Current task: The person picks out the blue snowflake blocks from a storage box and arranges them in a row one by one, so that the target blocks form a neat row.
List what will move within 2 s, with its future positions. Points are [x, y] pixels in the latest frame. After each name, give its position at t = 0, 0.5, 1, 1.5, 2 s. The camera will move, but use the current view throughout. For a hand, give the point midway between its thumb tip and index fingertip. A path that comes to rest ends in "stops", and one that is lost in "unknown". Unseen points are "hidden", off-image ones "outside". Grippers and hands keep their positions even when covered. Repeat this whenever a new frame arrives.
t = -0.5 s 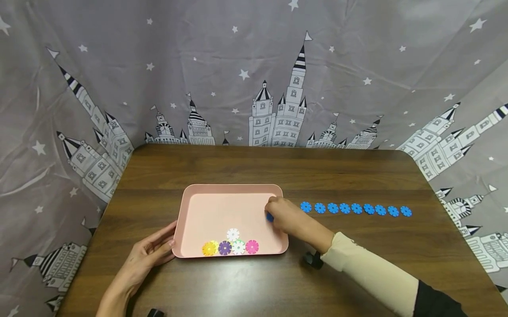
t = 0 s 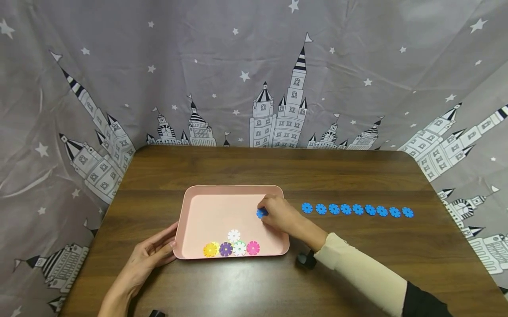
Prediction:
blue snowflake block: [261, 213] [260, 212] [267, 207] [324, 191] [397, 197]
right hand: [251, 213] [248, 211] [254, 205] [311, 190] [384, 195]

